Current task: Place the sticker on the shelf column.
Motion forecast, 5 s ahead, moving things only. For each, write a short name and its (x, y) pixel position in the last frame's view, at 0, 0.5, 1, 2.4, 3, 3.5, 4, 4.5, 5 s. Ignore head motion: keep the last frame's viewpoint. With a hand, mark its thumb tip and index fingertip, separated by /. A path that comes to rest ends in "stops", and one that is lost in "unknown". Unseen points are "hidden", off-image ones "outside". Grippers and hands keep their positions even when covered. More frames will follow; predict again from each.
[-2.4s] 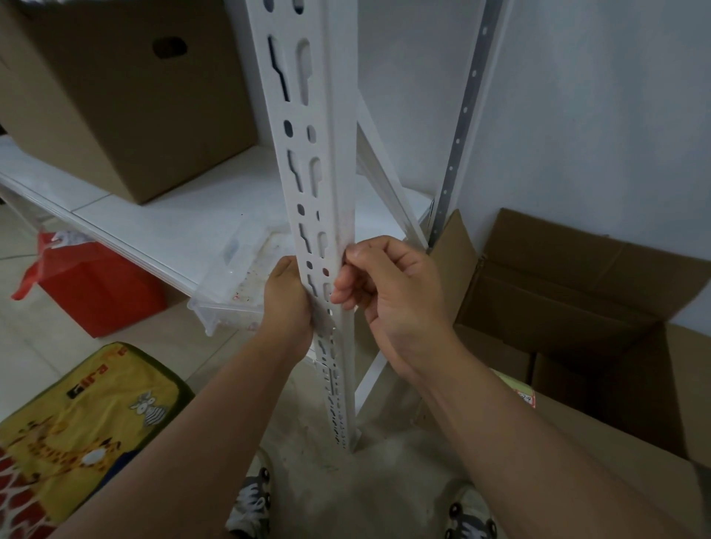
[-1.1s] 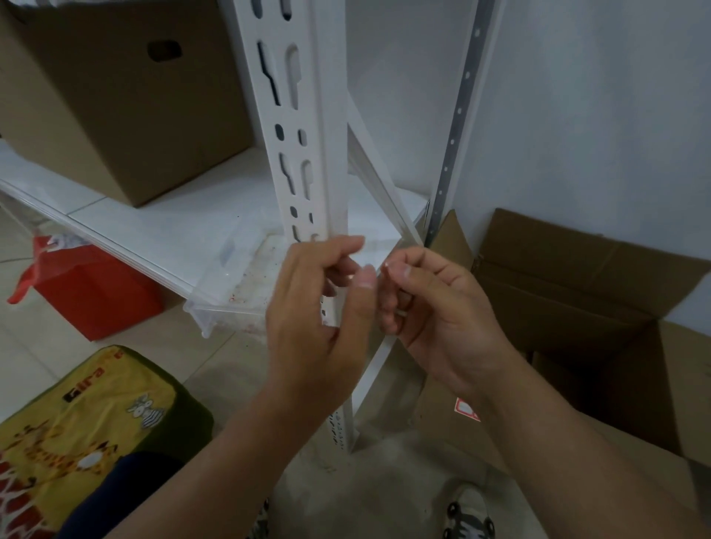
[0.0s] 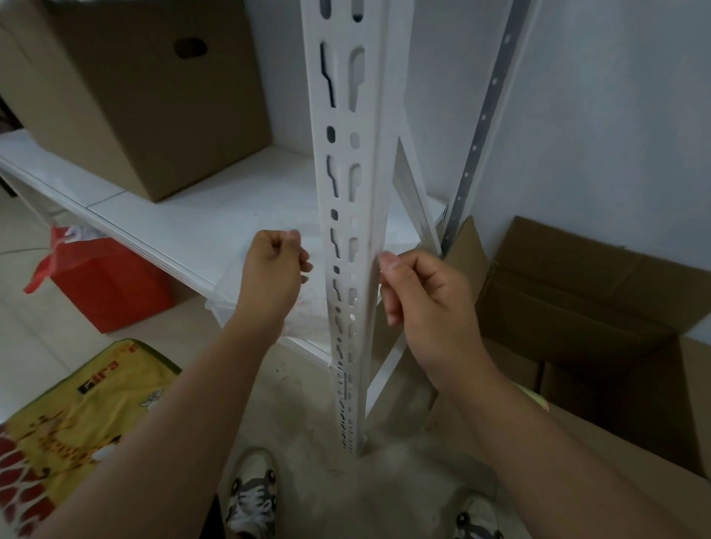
left hand: (289, 227)/(301, 243) (302, 261)/(272, 231) (340, 223)/(359, 221) (337, 223)/(355, 234) (338, 226)/(355, 237) (341, 221)/(356, 231) (342, 225)/(355, 234) stops
right hand: (385, 254)/(379, 289) (380, 248)/(373, 287) (379, 258)/(370, 286) (376, 253)/(371, 276) (374, 260)/(374, 283) (377, 259)/(371, 283) (376, 259)/(370, 284) (380, 238)/(368, 269) (381, 252)/(374, 283)

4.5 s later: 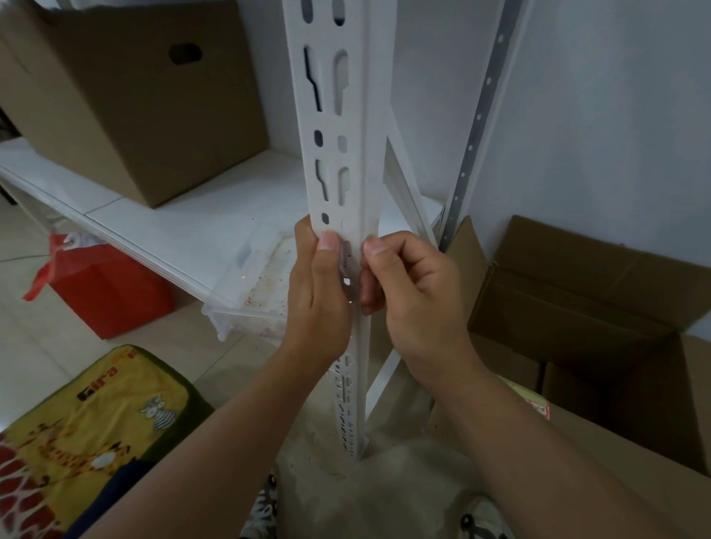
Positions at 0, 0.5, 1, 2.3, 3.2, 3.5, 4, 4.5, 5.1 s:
left hand: (330, 229)/(348, 235) (333, 230)/(347, 235) (336, 231)/(347, 237) (334, 227)/(346, 237) (335, 225)/(345, 238) (331, 235)/(345, 243) (332, 233)/(348, 235) (331, 228)/(347, 226) (393, 216)/(293, 166)
right hand: (373, 241)/(362, 272) (374, 254)/(368, 286) (369, 262)/(366, 287) (370, 263)/(369, 286) (371, 264)/(370, 286) (395, 231)/(389, 235) (373, 244)/(374, 236) (376, 235)/(377, 223) (408, 250)/(393, 235)

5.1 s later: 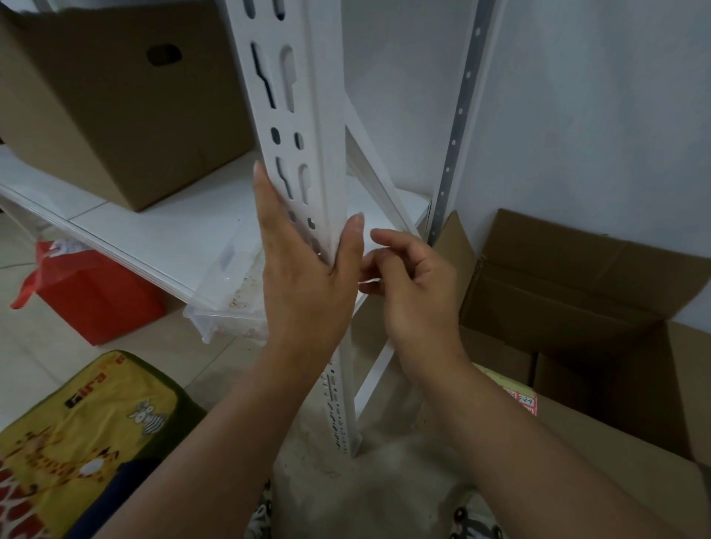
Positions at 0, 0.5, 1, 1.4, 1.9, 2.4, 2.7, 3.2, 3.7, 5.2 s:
left hand: (361, 212)/(258, 164) (365, 229)/(258, 157) (349, 252)/(260, 174) (346, 262)/(335, 229) (376, 281)/(378, 272) (252, 237)/(280, 274) (266, 254)/(258, 231) (292, 235)/(328, 245) (292, 234)/(329, 253) (289, 239)/(335, 257)
right hand: (381, 246)/(366, 231) (381, 252)/(369, 240) (380, 235)/(359, 228) (391, 261)/(340, 259) (385, 276)/(361, 272) (381, 238)/(376, 211) (350, 239)/(348, 212) (356, 235)/(347, 223) (345, 239)/(342, 232) (352, 234)/(341, 239)

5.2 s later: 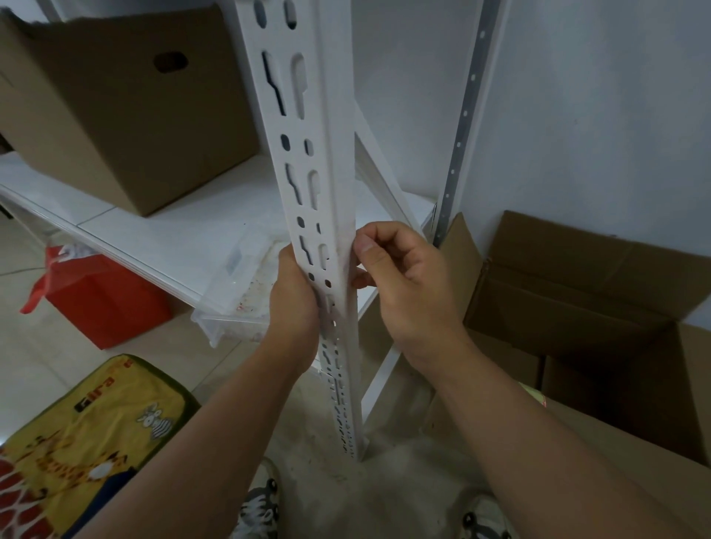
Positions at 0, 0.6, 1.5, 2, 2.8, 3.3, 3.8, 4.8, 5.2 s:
left hand: (297, 244)/(343, 262) (296, 243)/(342, 260) (296, 248)/(338, 263) (294, 247)/(335, 265) (361, 289)/(364, 274) (357, 298)/(349, 310) (304, 268)/(320, 301) (289, 293)/(290, 285) (283, 273)/(288, 276)
right hand: (361, 239)/(350, 244) (357, 248)/(348, 244) (359, 260)/(347, 255) (375, 260)/(364, 260) (361, 290)/(355, 298) (351, 303)/(352, 295) (342, 284)/(326, 304) (364, 249)/(355, 289) (362, 253)/(355, 289)

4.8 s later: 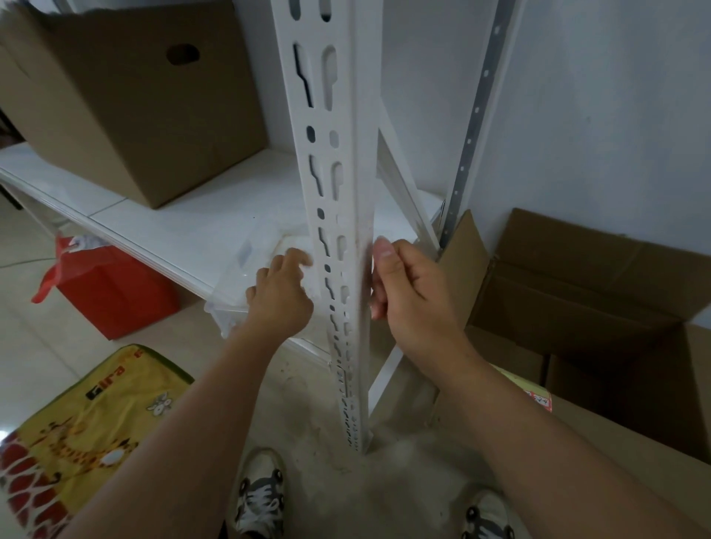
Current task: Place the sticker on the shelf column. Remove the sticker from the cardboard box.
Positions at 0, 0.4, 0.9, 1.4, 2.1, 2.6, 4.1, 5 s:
yellow sheet of red-bordered labels: (530, 390) (530, 390) (530, 390) (530, 390) (530, 390) (530, 390) (667, 357) (650, 319)
small red-bordered white sticker: hidden hidden hidden hidden (532, 395) (532, 395) (553, 335) (531, 303)
left hand: (300, 286)/(302, 278) (296, 265)/(301, 269) (303, 264)/(312, 253) (312, 268)/(332, 278) (350, 341)/(358, 341) (491, 356)/(491, 359) (522, 309)/(502, 271) (504, 298)/(501, 308)
right hand: (382, 241)/(371, 281) (378, 246)/(371, 281) (370, 249)/(365, 285) (374, 248)/(366, 283) (489, 292)/(470, 292) (554, 341)/(540, 333) (610, 320)/(597, 306) (548, 297)/(567, 287)

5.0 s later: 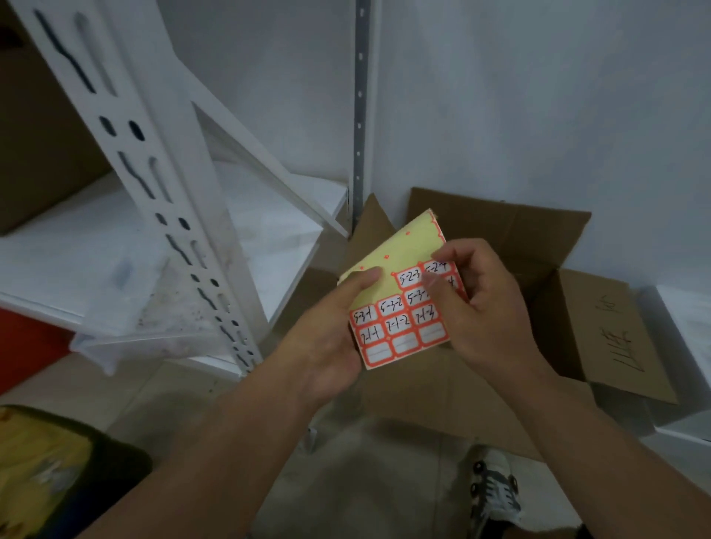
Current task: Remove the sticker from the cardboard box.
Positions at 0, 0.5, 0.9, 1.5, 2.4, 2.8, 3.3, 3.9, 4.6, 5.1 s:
yellow sheet of red-bordered labels: (400, 291) (391, 295) (389, 294) (376, 277) (381, 290) (379, 289) (373, 282) (374, 269) (380, 263) (384, 268)
small red-bordered white sticker: (409, 278) (401, 276) (403, 279) (408, 287) hidden hidden hidden (421, 272) (432, 271) (434, 268)
left hand: (387, 277)/(392, 286) (386, 271)/(381, 271) (382, 273)/(375, 268) (393, 275)/(378, 270) (393, 282)/(380, 277) (391, 281)/(379, 277) (415, 284)/(382, 278) (401, 281)/(384, 254) (396, 276)/(382, 251) (402, 275)/(382, 251)
right hand: (423, 269)/(435, 257) (412, 281)/(421, 267) (407, 288)/(414, 274) (398, 301)/(400, 289) (397, 312)/(393, 306) (398, 309)/(391, 306) (406, 291)/(400, 294) (425, 269)/(417, 275) (432, 265)/(433, 259) (433, 269)/(434, 255)

